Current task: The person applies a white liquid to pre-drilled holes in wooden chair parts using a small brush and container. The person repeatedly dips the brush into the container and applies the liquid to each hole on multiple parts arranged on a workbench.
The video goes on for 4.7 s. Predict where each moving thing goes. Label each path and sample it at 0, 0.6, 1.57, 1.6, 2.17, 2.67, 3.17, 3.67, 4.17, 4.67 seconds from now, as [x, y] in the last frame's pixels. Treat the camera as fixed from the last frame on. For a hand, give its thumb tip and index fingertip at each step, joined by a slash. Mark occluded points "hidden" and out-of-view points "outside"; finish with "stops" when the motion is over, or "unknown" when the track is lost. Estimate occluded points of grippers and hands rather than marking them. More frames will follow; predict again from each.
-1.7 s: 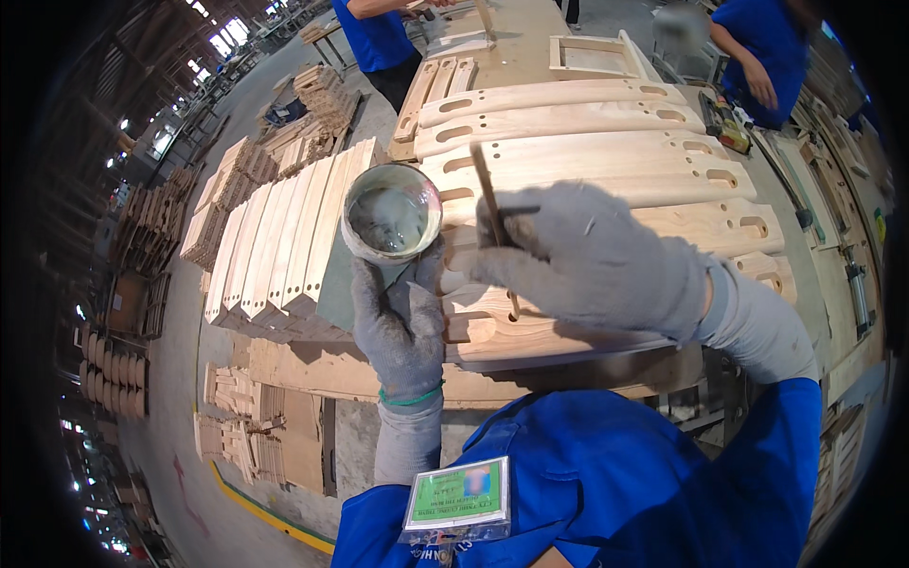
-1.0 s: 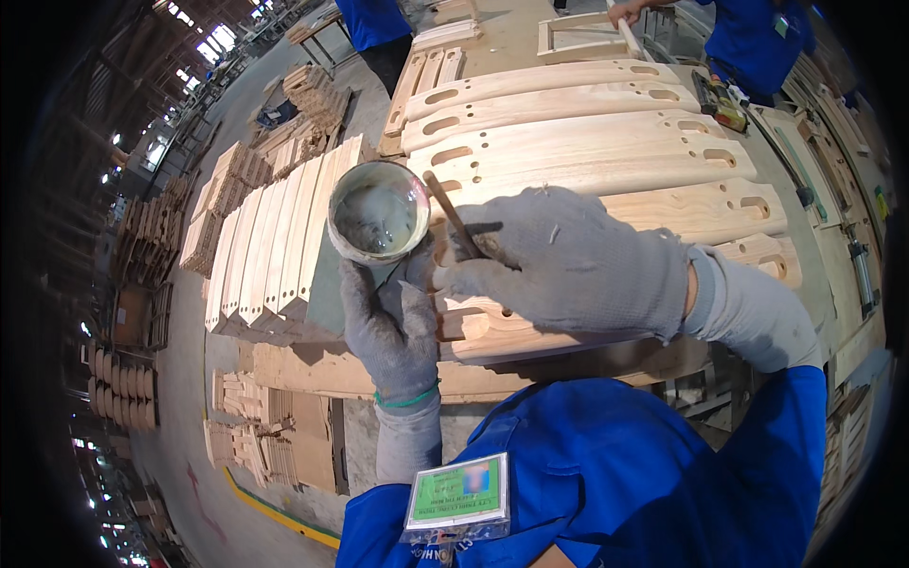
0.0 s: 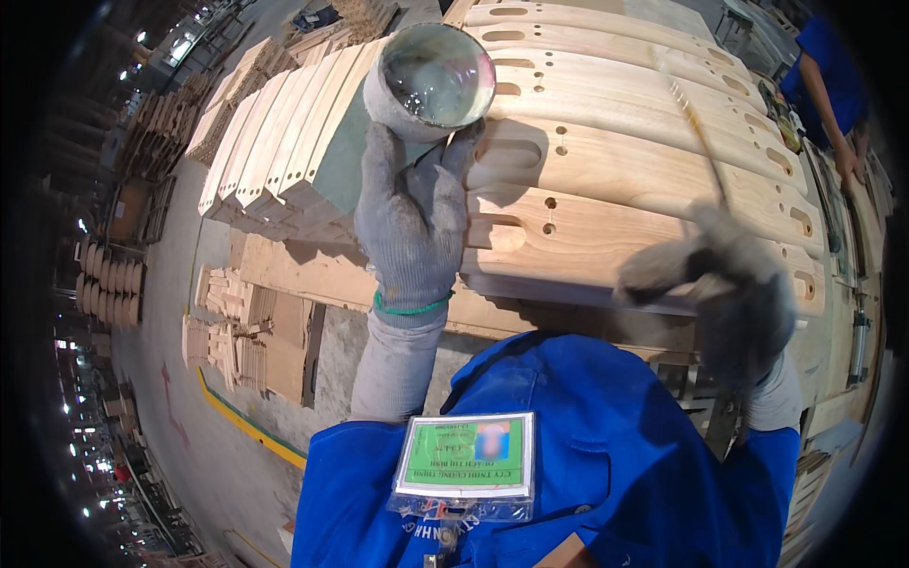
white round glue cup: [429, 81] [413, 86] [430, 64] [443, 57] [714, 138] [736, 174] [698, 151] [725, 143] [699, 134] [696, 134]
thin wooden-handled brush: [717, 185] [551, 307] [849, 381] [851, 378] [870, 327] [854, 267] [813, 317] [846, 190] [812, 154] [800, 130]
gray-green sandpaper sheet: [345, 159] [336, 166] [350, 143] [364, 133] [644, 122] [660, 167] [612, 179] [667, 163] [644, 158] [637, 157]
left hand: [442, 166]/[405, 106] [432, 159]/[403, 109] [462, 158]/[406, 87] [476, 159]/[417, 82] [709, 189]/[678, 118] [707, 217]/[698, 155] [675, 209]/[657, 151] [714, 188]/[695, 139] [665, 148]/[678, 138] [666, 153]/[669, 137]
right hand: [676, 299]/[646, 230] [526, 400]/[490, 339] [859, 340]/[882, 308] [858, 339]/[878, 309] [883, 321]/[876, 296] [840, 257]/[849, 240] [793, 319]/[810, 317] [856, 175]/[845, 176] [804, 171]/[801, 168] [795, 147]/[792, 139]

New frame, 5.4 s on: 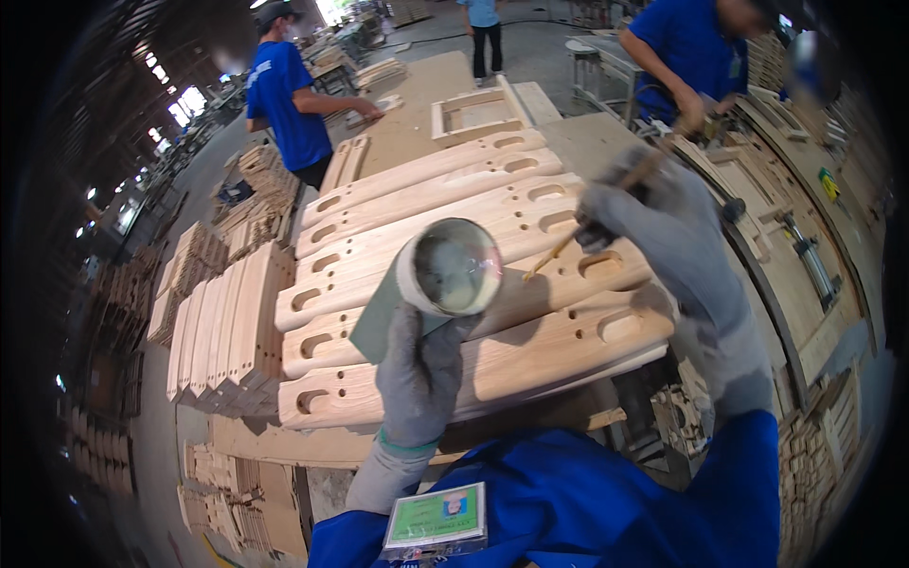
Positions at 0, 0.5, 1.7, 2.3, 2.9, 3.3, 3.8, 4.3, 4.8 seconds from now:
white round glue cup: [450, 268] [433, 273] [458, 260] [463, 258] [488, 265] [391, 336] outside outside outside
thin wooden-handled brush: [604, 203] [577, 400] [617, 239] [596, 262] [661, 266] [526, 356] [262, 503] outside hidden
gray-green sandpaper sheet: [381, 315] [371, 334] [403, 320] [401, 316] [412, 308] [329, 389] outside outside outside
left hand: [405, 313]/[426, 280] [432, 342]/[402, 304] [473, 342]/[441, 282] [475, 336]/[446, 284] [474, 317]/[461, 278] [350, 387]/[356, 358] outside/[229, 567] outside outside
right hand: [583, 198]/[582, 201] [555, 415]/[550, 414] [584, 269]/[603, 280] [574, 295]/[593, 291] [628, 277]/[644, 263] [512, 368]/[518, 366] [277, 511]/[279, 514] outside outside

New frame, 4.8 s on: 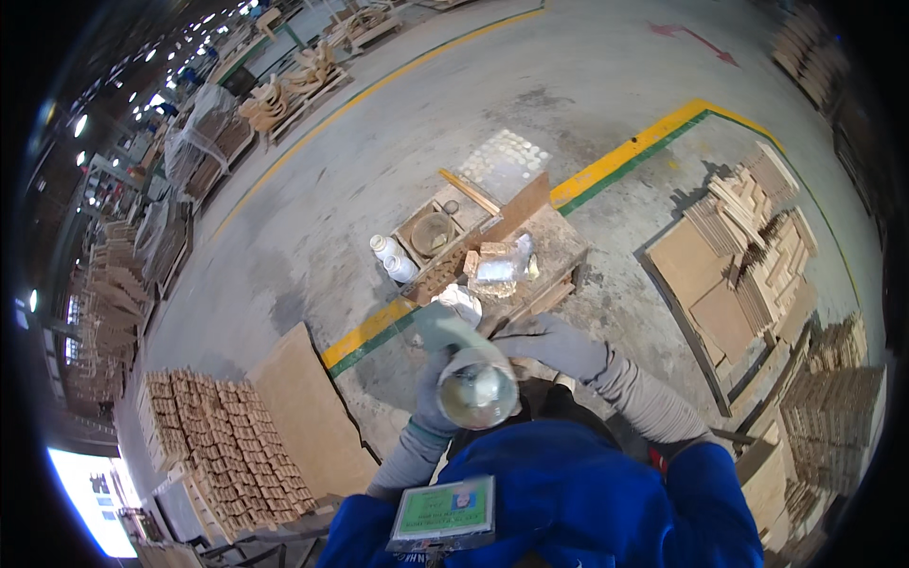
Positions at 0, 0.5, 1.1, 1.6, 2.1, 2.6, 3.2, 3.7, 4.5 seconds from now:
white round glue cup: [477, 390] [368, 365] [372, 282] [573, 198] [798, 381] [841, 413] [827, 428] [831, 449] [843, 469]
thin wooden-handled brush: hidden hidden hidden hidden [809, 309] [846, 339] hidden hidden hidden
gray-green sandpaper sheet: [449, 334] [339, 345] [342, 267] [540, 149] [832, 327] [862, 352] [855, 416] hidden hidden
flat wooden stirring stick: [469, 192] [469, 192] [474, 172] [776, 224] [798, 460] [815, 502] [816, 486] [801, 490] hidden
left hand: [439, 353]/[469, 339] [352, 350]/[371, 332] [402, 284]/[370, 262] [559, 176]/[572, 173] [825, 337]/[817, 369] [857, 377]/[861, 386] [846, 419]/[832, 442] unknown
right hand: [506, 344]/[494, 336] [472, 204]/[479, 208] [480, 180]/[472, 170] [781, 230]/[776, 218] [784, 464]/[803, 443] [817, 495]/[828, 481] [829, 470]/[837, 467] [789, 493]/[812, 479] unknown

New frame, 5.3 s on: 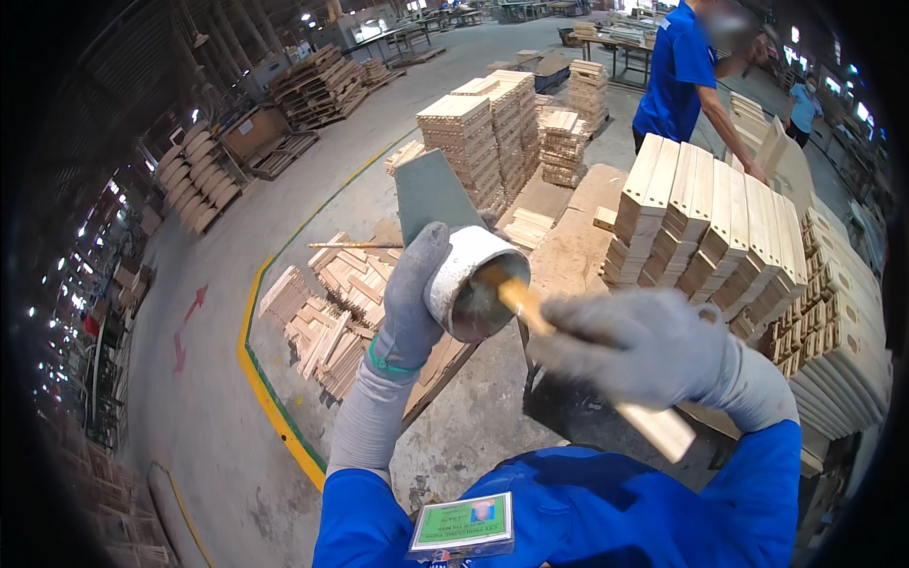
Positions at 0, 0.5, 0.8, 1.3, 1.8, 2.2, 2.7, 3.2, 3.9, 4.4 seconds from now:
white round glue cup: [479, 284] [474, 283] [469, 286] [459, 300] [446, 314] [444, 321] [441, 310] [485, 391] [608, 258] [632, 192]
thin wooden-handled brush: [378, 246] [373, 244] [366, 244] [330, 286] [360, 273] [356, 297] [362, 340] [543, 417] [665, 260] [740, 234]
gray-green sandpaper sheet: [433, 195] [431, 197] [427, 195] [377, 255] [419, 223] [403, 246] [384, 276] [510, 296] [593, 200] [591, 145]
flat wooden stirring stick: [585, 361] [568, 367] [589, 352] [544, 415] [535, 389] [542, 386] [521, 417] [573, 387] [646, 243] [567, 179]
left hand: [434, 234]/[483, 223] [429, 236]/[476, 221] [431, 243]/[469, 222] [386, 285]/[445, 231] [401, 261]/[451, 252] [397, 304]/[431, 274] [384, 294]/[425, 273] [446, 344]/[507, 316] [639, 266]/[614, 217] [587, 160]/[614, 156]
right hand: [579, 370]/[545, 341] [584, 379]/[543, 364] [580, 364]/[549, 349] [532, 429]/[501, 403] [545, 396]/[515, 368] [538, 407]/[520, 386] [523, 452]/[504, 434] [533, 390]/[538, 360] [646, 241]/[654, 213] [751, 237]/[750, 224]

